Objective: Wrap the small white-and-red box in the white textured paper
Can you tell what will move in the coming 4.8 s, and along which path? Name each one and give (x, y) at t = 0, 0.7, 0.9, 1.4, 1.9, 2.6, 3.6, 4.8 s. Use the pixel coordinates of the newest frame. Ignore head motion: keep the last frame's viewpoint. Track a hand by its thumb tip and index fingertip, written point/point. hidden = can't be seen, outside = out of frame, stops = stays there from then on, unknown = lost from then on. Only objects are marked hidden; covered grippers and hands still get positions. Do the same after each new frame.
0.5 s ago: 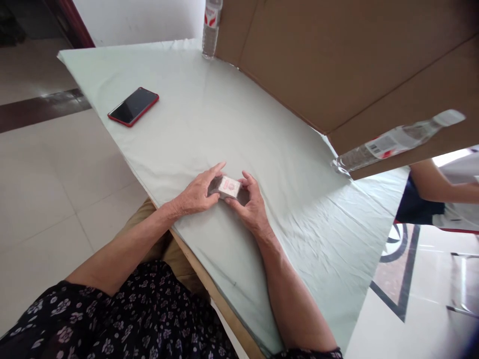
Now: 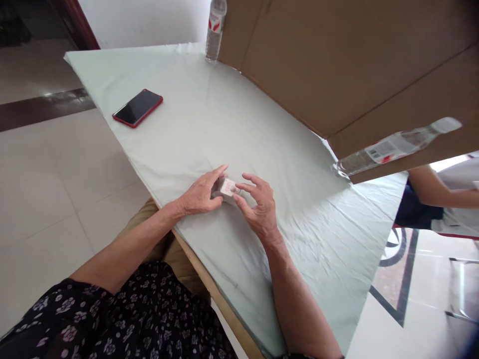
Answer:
white textured paper: (229, 190) (229, 190) (233, 187) (237, 181) (240, 179) (237, 181) (241, 175) (231, 183)
left hand: (220, 198)/(229, 164) (219, 196)/(232, 165) (219, 195)/(234, 164) (225, 203)/(235, 172) (228, 204)/(237, 177) (223, 195)/(232, 174) (200, 170)/(201, 166) (212, 190)/(199, 194)
right hand: (235, 194)/(235, 186) (237, 182)/(231, 187) (244, 169)/(238, 173) (257, 137)/(252, 142) (239, 176)/(249, 183) (244, 179)/(245, 179) (277, 175)/(279, 169) (239, 220)/(232, 221)

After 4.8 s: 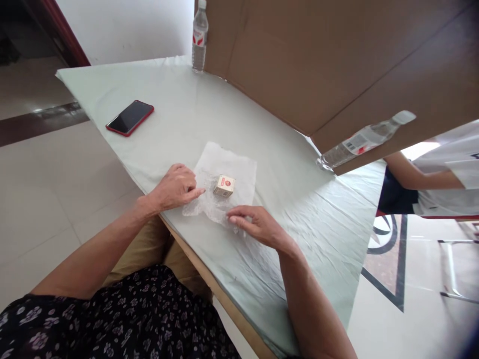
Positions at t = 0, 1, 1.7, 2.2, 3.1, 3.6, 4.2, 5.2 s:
white textured paper: (223, 182) (222, 183) (224, 180) (222, 184) (222, 184) (222, 184) (222, 184) (225, 171)
left hand: (206, 190)/(194, 195) (216, 194)/(220, 172) (215, 201)/(222, 187) (212, 206)/(219, 187) (204, 196)/(211, 172) (204, 196)/(212, 173) (197, 211)/(209, 193) (217, 190)/(218, 185)
right hand: (232, 215)/(226, 217) (243, 192)/(246, 175) (222, 202)/(231, 182) (298, 192)/(302, 177) (222, 189)/(226, 176) (225, 192)/(226, 175) (221, 195)/(222, 177) (230, 186)/(232, 191)

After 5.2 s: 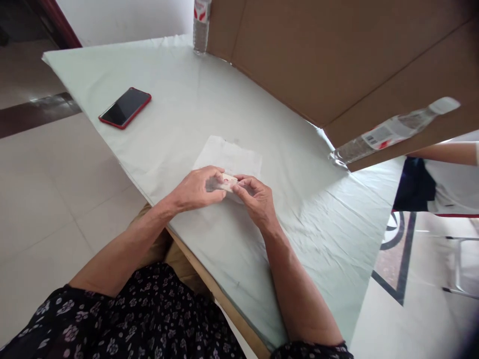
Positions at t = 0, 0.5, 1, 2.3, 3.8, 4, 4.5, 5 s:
white textured paper: (228, 168) (231, 167) (230, 172) (231, 172) (227, 173) (232, 175) (235, 174) (239, 172)
left hand: (220, 189)/(221, 184) (227, 181)/(220, 183) (224, 184)/(219, 187) (223, 184)/(219, 186) (203, 182)/(197, 172) (205, 182)/(202, 184) (213, 179)/(208, 180) (219, 183)/(218, 185)
right hand: (233, 184)/(236, 190) (233, 184)/(236, 189) (232, 186)/(235, 191) (228, 194)/(220, 197) (218, 195)/(214, 190) (218, 195)/(214, 191) (218, 195)/(213, 186) (223, 200)/(218, 197)

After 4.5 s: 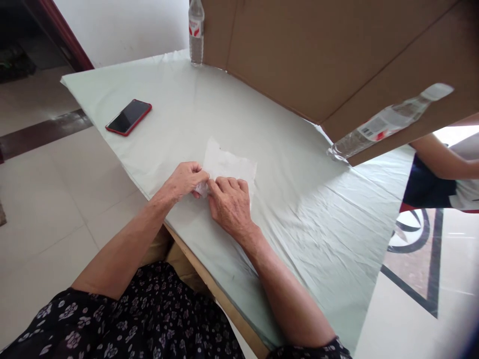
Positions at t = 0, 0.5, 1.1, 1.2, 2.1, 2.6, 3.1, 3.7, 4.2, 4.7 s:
white textured paper: (229, 172) (232, 170) (235, 178) (234, 179) (233, 174) (226, 169) (227, 175) (227, 170) (229, 168) (222, 190)
left hand: (207, 177)/(202, 178) (212, 179)/(211, 182) (219, 186)/(219, 187) (219, 187)/(220, 187) (221, 188)/(221, 190) (216, 190)/(225, 169) (219, 187)/(228, 175) (219, 187)/(230, 183) (219, 186)/(222, 178) (219, 188)/(217, 179)
right hand: (213, 192)/(208, 184) (217, 196)/(212, 194) (257, 186)/(255, 184) (257, 192)/(260, 188) (230, 182)/(248, 163) (220, 191)/(228, 166) (240, 178)/(244, 165) (222, 165)/(229, 166) (222, 164)/(225, 162) (220, 190)/(219, 187)

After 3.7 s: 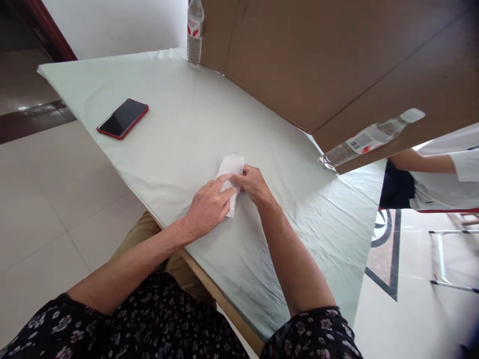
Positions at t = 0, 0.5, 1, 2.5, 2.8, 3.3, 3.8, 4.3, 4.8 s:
white textured paper: (231, 179) (234, 178) (226, 200) (233, 188) (232, 189) (232, 191) (232, 190) (230, 197) (228, 200)
left hand: (224, 197)/(233, 192) (223, 196)/(226, 187) (223, 197)/(221, 188) (226, 193)/(224, 174) (227, 195)/(226, 173) (226, 197)/(224, 183) (226, 197)/(227, 194) stops
right hand: (225, 174)/(232, 175) (229, 175)/(229, 172) (226, 201)/(225, 198) (243, 194)/(246, 184) (236, 191)/(227, 191) (241, 191)/(237, 193) (238, 190)/(235, 194) (237, 191)/(229, 198) (238, 195)/(235, 196)

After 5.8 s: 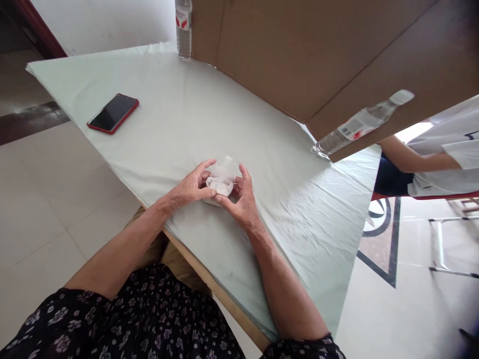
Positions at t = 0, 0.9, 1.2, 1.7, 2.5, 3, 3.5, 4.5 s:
white textured paper: (222, 178) (219, 186) (218, 187) (214, 188) (216, 184) (217, 181) (215, 183) (220, 181)
left hand: (217, 192)/(217, 160) (220, 188)/(220, 166) (220, 187)/(220, 166) (215, 176)/(216, 169) (200, 165)/(205, 158) (207, 192)/(209, 157) (207, 193)/(210, 157) (207, 195)/(215, 159)
right hand: (217, 195)/(240, 163) (227, 176)/(228, 168) (223, 172)/(225, 167) (219, 180)/(217, 182) (214, 192)/(226, 165) (213, 194)/(229, 165) (214, 195)/(223, 168) (232, 164)/(228, 168)

